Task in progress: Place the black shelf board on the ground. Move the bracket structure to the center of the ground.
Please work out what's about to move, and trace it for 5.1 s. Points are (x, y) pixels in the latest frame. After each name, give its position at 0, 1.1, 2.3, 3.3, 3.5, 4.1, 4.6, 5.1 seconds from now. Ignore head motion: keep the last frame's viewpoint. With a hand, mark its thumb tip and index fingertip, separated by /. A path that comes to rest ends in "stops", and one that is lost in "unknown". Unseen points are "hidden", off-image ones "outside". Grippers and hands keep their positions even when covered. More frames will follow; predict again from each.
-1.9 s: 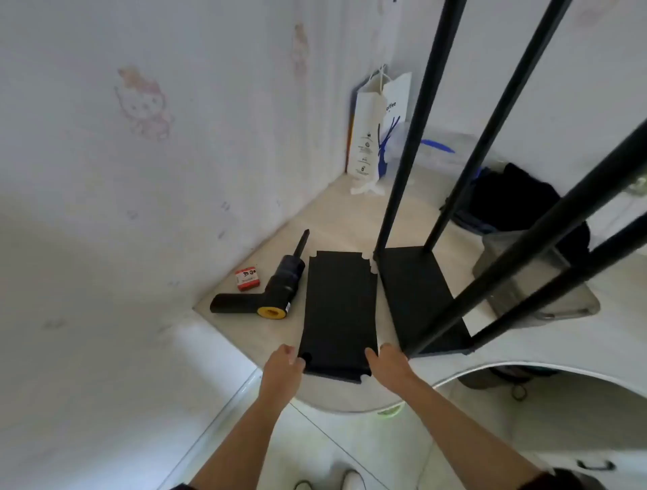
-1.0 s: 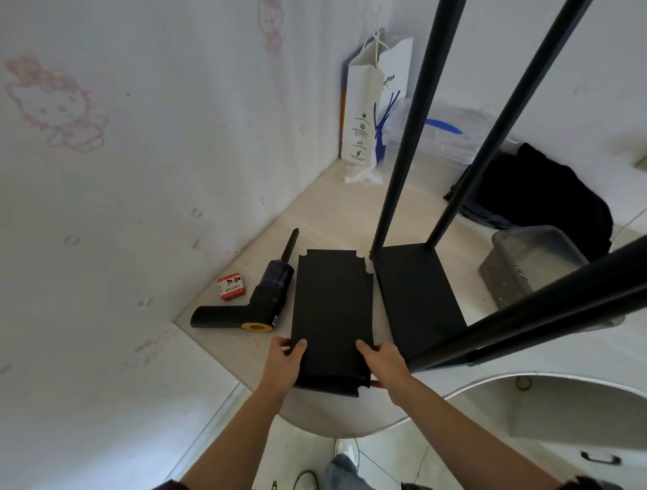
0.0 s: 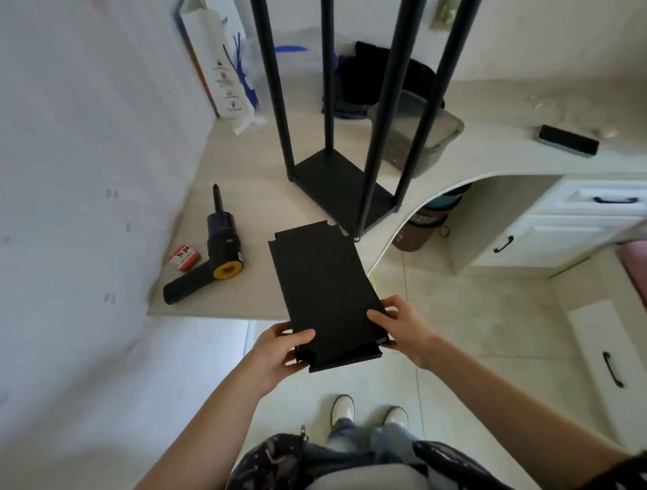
black shelf board: (323, 290) outside (520, 436) (513, 436) stops
black shelf board: (327, 299) outside (524, 439) (516, 439) (530, 440) hidden hidden hidden
left hand: (315, 336)/(305, 326) (618, 483)/(604, 456) (500, 434)/(497, 422) (494, 435)/(488, 419) (500, 428)/(496, 420) (577, 409)/(586, 408) (581, 418)/(600, 415) (498, 415)/(504, 407)
right hand: (368, 313)/(376, 310) outside (526, 468)/(530, 466) (514, 473)/(522, 479) (532, 479)/(536, 483) (621, 445)/(619, 435) outside (577, 402)/(566, 379)

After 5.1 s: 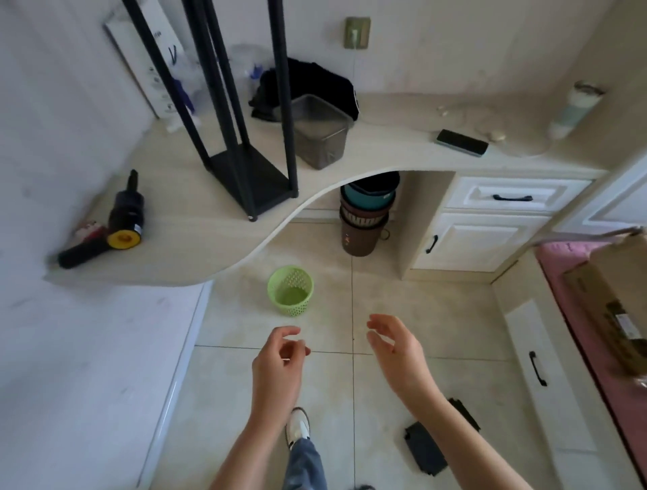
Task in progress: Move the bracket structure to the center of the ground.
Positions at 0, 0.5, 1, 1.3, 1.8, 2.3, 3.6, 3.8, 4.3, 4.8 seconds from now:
black four-legged bracket: (238, 121) (238, 121) (238, 121) (245, 113) (242, 116) (244, 109) (504, 281) (587, 382) outside outside
left hand: (299, 343)/(303, 334) (231, 209)/(231, 198) (206, 61)/(189, 47) (213, 11)/(187, 2) (211, 1)/(206, 14) outside (625, 154)/(587, 172) outside outside outside
right hand: (370, 333)/(370, 317) (300, 201)/(301, 190) (288, 65)/(292, 53) (280, 11)/outside outside outside outside outside outside outside

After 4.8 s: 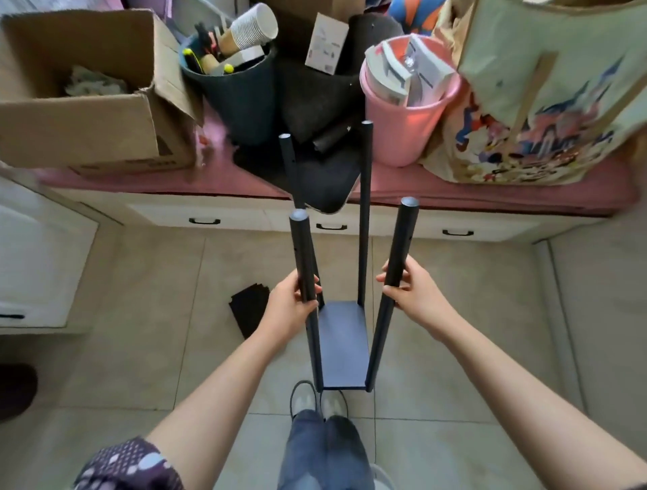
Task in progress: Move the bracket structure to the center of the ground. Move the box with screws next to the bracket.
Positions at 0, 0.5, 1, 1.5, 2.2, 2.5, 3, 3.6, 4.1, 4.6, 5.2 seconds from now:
black four-legged bracket: (344, 293) (355, 292) (359, 291) (358, 306) (354, 301) stops
left hand: (314, 300)/(317, 282) (336, 304)/(336, 292) (343, 321)/(344, 315) (335, 363)/(346, 346) (337, 375)/(348, 361) (300, 416)/(306, 396) outside outside outside unknown
right hand: (387, 287)/(384, 270) (393, 302)/(390, 293) (396, 318)/(392, 308) (395, 360)/(392, 346) (400, 389)/(401, 376) (348, 412)/(343, 396) outside outside outside outside outside

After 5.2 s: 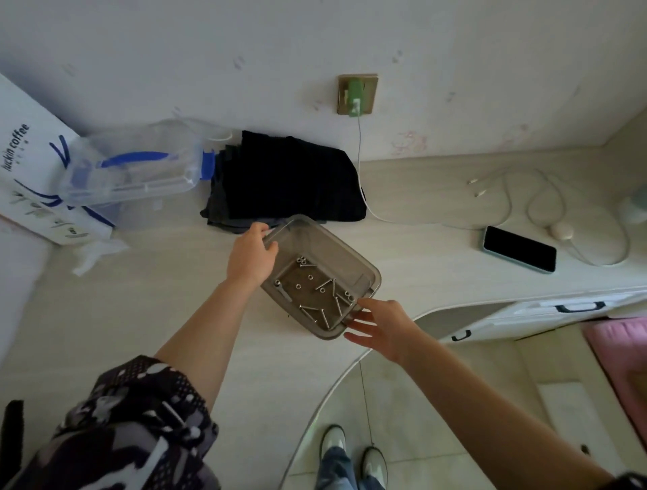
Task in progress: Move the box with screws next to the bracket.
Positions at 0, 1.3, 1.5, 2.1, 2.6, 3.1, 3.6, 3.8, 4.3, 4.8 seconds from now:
gray plastic box with screws: (318, 276) outside outside outside outside hidden hidden hidden outside outside
left hand: (274, 242)/(266, 228) (575, 423)/(566, 415) outside outside outside unknown
right hand: (356, 306)/(352, 310) outside outside unknown

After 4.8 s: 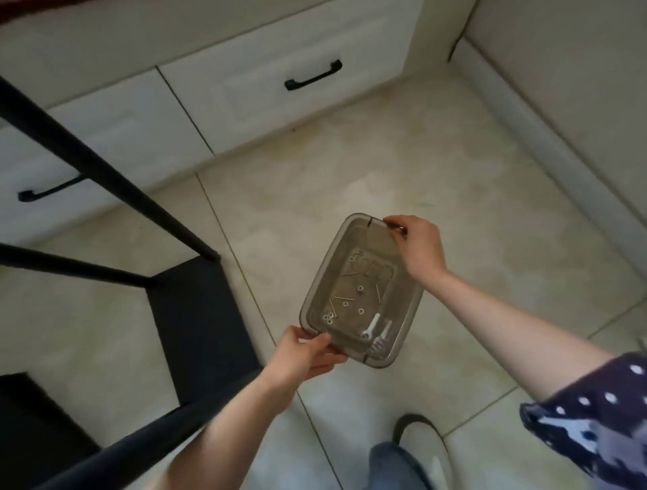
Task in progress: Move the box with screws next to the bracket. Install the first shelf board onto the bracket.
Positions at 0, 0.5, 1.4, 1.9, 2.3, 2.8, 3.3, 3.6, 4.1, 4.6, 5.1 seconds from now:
black four-legged bracket: (142, 303) (142, 303) (142, 303) (142, 303) (142, 303) (136, 252) (120, 233) (105, 227) (108, 236) (133, 252) (149, 273)
gray plastic box with screws: (363, 290) (344, 294) (352, 278) stops
left hand: (327, 333)/(317, 337) (321, 350)/(317, 350) (321, 320)/(317, 305) (273, 392)/(266, 365) outside outside outside outside (19, 462)/outside outside outside
right hand: (395, 230)/(384, 221) (361, 240)/(351, 224) (387, 284)/(383, 272) (322, 327)/(317, 293) (172, 483)/(156, 420) outside/(99, 479) (84, 383)/(82, 335) (121, 194)/(151, 141) (112, 168)/(120, 143) (179, 279)/(181, 243) (225, 392)/(234, 356)

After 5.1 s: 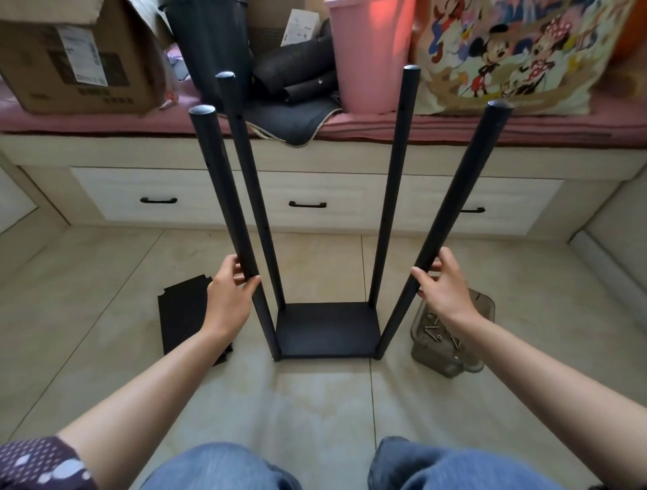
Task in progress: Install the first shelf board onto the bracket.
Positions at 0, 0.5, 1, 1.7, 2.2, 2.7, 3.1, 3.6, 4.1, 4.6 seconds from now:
black shelf board: (188, 318) (188, 318) (188, 318) (200, 324) (203, 324) (179, 318) (148, 282) (171, 200) (278, 74) (332, 91)
black four-legged bracket: (332, 258) (330, 259) (344, 269) stops
left hand: (257, 277)/(251, 263) (255, 292)/(249, 275) (200, 347)/(200, 344) (173, 357)/(157, 358) (168, 353)/(157, 356) (128, 337)/(130, 343) (6, 283)/(45, 294) outside outside/(111, 23) (204, 37)/(217, 48)
right hand: (411, 266)/(421, 256) (402, 293)/(417, 287) (308, 349)/(310, 352) (221, 343)/(234, 343) (214, 341)/(226, 342) (185, 320)/(201, 318) (169, 282)/(169, 284) (243, 141)/(237, 154) outside/(400, 7) (447, 49)/(441, 51)

